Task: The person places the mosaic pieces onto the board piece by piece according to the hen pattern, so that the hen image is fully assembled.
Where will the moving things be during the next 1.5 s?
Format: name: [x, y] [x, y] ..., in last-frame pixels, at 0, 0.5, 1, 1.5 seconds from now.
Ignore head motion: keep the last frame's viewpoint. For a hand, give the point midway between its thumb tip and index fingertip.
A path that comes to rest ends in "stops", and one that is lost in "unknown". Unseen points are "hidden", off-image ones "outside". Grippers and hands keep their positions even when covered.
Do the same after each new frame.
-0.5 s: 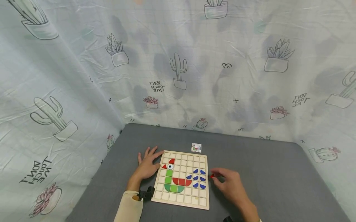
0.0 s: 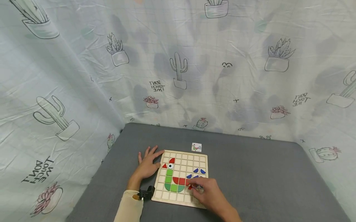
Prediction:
small red triangular mosaic piece: [190, 187] [174, 196] stops
right hand: [188, 189] [168, 198] [167, 202] [169, 202]

